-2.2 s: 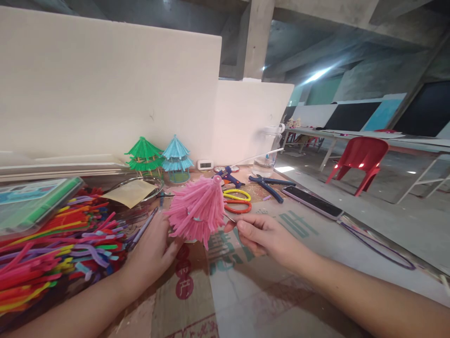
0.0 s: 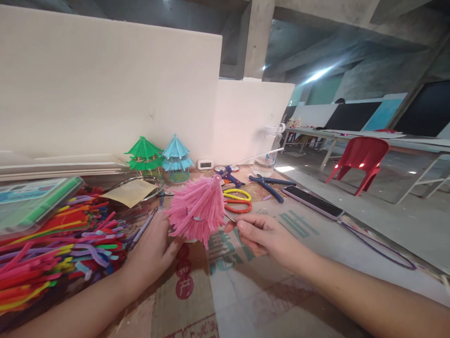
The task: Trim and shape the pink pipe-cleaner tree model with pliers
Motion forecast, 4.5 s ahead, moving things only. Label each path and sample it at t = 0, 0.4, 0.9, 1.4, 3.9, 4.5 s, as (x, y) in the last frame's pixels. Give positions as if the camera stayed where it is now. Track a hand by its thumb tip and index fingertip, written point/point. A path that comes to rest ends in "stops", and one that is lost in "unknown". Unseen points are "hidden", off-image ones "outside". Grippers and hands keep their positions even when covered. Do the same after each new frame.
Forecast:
pink pipe-cleaner tree model: (198, 210) (198, 210) (198, 210) (198, 209) (187, 206) (188, 201)
small metal snips: (231, 220) (230, 218) (230, 219) (230, 218) (224, 250) (224, 250)
left hand: (181, 231)/(183, 223) (181, 231)/(184, 222) (181, 231)/(182, 224) (182, 231)/(182, 224) (173, 225)/(183, 214) (179, 219)/(176, 208)
right hand: (236, 220)/(228, 237) (236, 221)/(227, 238) (235, 221)/(226, 236) (235, 220)/(226, 237) (220, 258)/(216, 255) (220, 257)/(215, 253)

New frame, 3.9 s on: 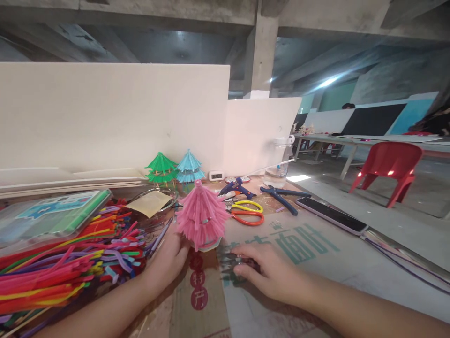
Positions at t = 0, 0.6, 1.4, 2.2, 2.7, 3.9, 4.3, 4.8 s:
small metal snips: (238, 262) (239, 262) (229, 210) (227, 205) stops
right hand: (235, 269)/(230, 266) (235, 268)/(229, 265) (233, 214)/(223, 212) (232, 208)/(234, 220) (229, 210)/(244, 220) (226, 212)/(241, 224) (227, 212)/(233, 224) (226, 211)/(228, 224)

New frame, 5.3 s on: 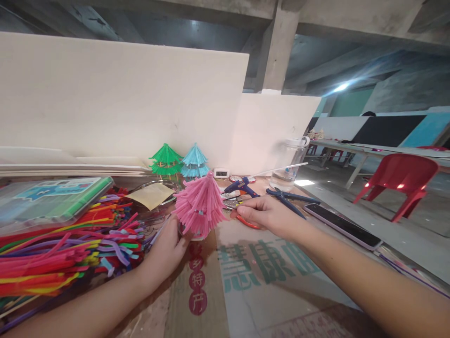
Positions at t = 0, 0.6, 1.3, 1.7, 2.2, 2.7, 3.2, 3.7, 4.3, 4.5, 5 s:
right hand: (232, 210)/(234, 224) (234, 208)/(231, 220) (232, 211)/(240, 226) (232, 210)/(236, 225) (232, 208)/(232, 221) (233, 209)/(232, 222) (233, 207)/(232, 221) (233, 210)/(248, 225) (233, 209)/(232, 220) (233, 209)/(244, 223) (234, 210)/(244, 223)

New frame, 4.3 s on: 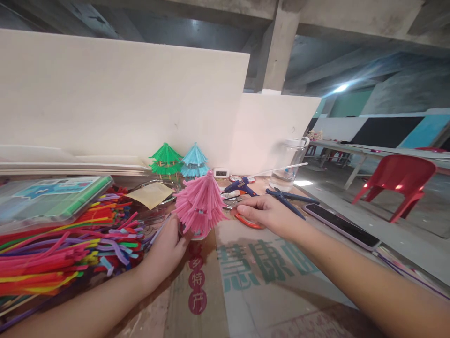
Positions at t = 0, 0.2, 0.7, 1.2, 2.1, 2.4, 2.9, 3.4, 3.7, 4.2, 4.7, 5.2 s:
right hand: (233, 209)/(232, 219) (233, 209)/(244, 223) (234, 209)/(244, 223) (234, 209)/(235, 220) (233, 211)/(234, 222) (233, 212)/(235, 223) (234, 211)/(241, 224) (233, 209)/(236, 223) (233, 211)/(234, 223) (232, 211)/(235, 222) (233, 210)/(233, 221) (233, 210)/(231, 220)

